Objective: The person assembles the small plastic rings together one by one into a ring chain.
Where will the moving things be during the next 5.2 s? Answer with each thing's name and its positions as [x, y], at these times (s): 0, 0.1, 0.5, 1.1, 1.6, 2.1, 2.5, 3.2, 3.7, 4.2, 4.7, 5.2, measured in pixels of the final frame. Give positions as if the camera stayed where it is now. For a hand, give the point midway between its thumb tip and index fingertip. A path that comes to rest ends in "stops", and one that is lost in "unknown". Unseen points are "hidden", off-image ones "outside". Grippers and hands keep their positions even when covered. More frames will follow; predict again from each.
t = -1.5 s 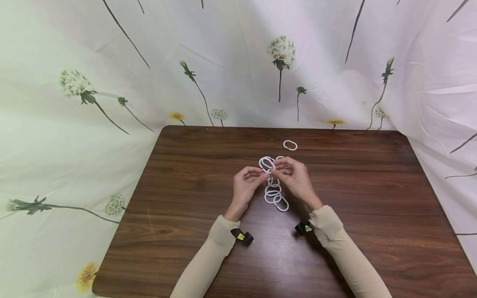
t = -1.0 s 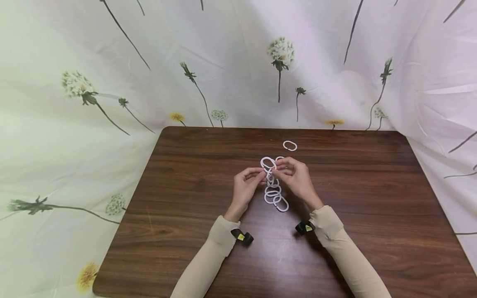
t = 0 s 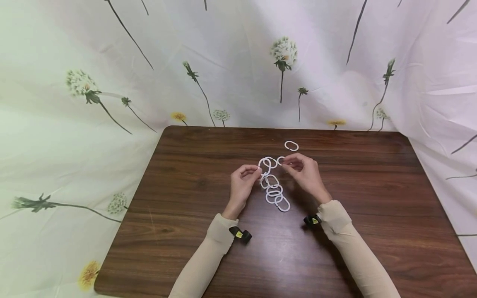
right hand: [274, 164] [276, 163] [282, 160] [285, 157] [282, 159] [279, 160] [276, 160] [277, 162] [279, 162] [285, 162] stops

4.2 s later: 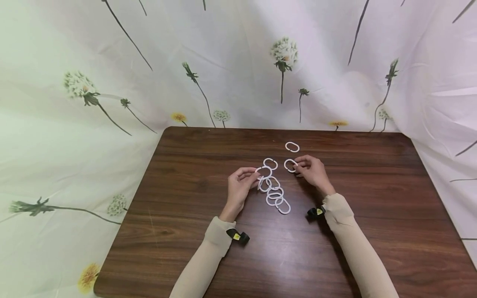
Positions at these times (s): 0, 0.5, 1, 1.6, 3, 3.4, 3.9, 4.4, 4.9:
white plastic ring: [291, 166] [291, 165] [289, 163] [281, 162] [272, 163] [269, 165] stops
right hand: [285, 164] [286, 163] [284, 163] [276, 163] [267, 166] [264, 167] stops

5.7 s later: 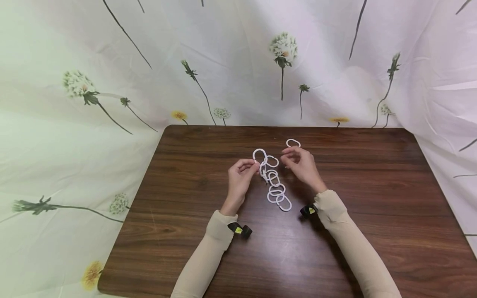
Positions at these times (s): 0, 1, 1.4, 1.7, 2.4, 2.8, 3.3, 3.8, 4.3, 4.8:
white plastic ring: [272, 161] [272, 161] [271, 160] [271, 161] [273, 161] [276, 160] [277, 162] stops
right hand: [273, 155] [269, 160] [267, 161] [265, 161] [267, 162] [269, 161] [272, 162] [275, 162] stops

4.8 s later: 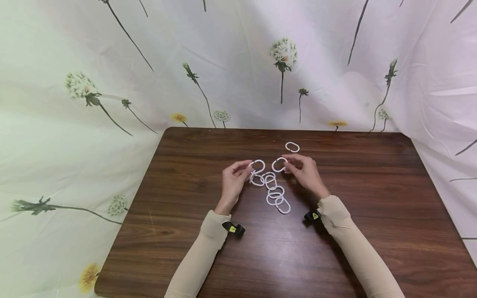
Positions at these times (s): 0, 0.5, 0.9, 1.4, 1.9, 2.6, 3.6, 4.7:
white plastic ring: [279, 165] [278, 161] [279, 158] [275, 160] [270, 164] [268, 165] [266, 160] [265, 157]
left hand: [242, 165] [243, 164] [244, 164] [246, 165] [249, 165] [251, 166] [252, 167] [250, 160]
right hand: [274, 161] [275, 159] [274, 154] [269, 155] [264, 159] [261, 160] [262, 157] [262, 155]

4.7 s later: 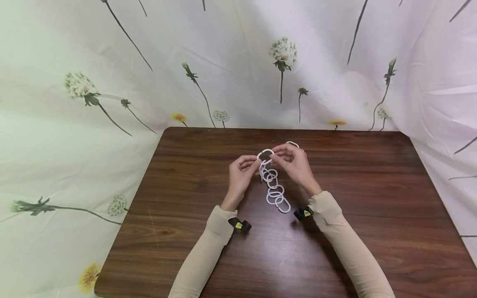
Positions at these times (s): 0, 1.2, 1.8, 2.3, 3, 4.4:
right hand: [262, 154] [288, 147] [287, 147] [285, 147] [285, 149] [279, 149]

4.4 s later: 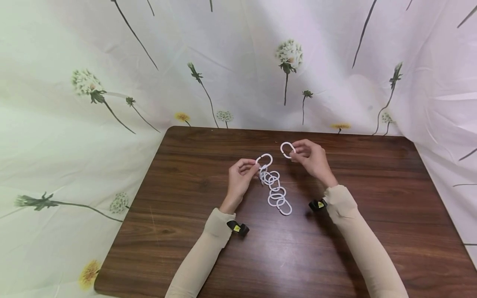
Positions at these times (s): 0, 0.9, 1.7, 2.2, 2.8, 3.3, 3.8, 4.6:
white plastic ring: [288, 150] [276, 152] [269, 155] [270, 156] [269, 155] [266, 155] stops
right hand: [282, 151] [270, 153] [264, 156] [264, 158] [262, 159] stops

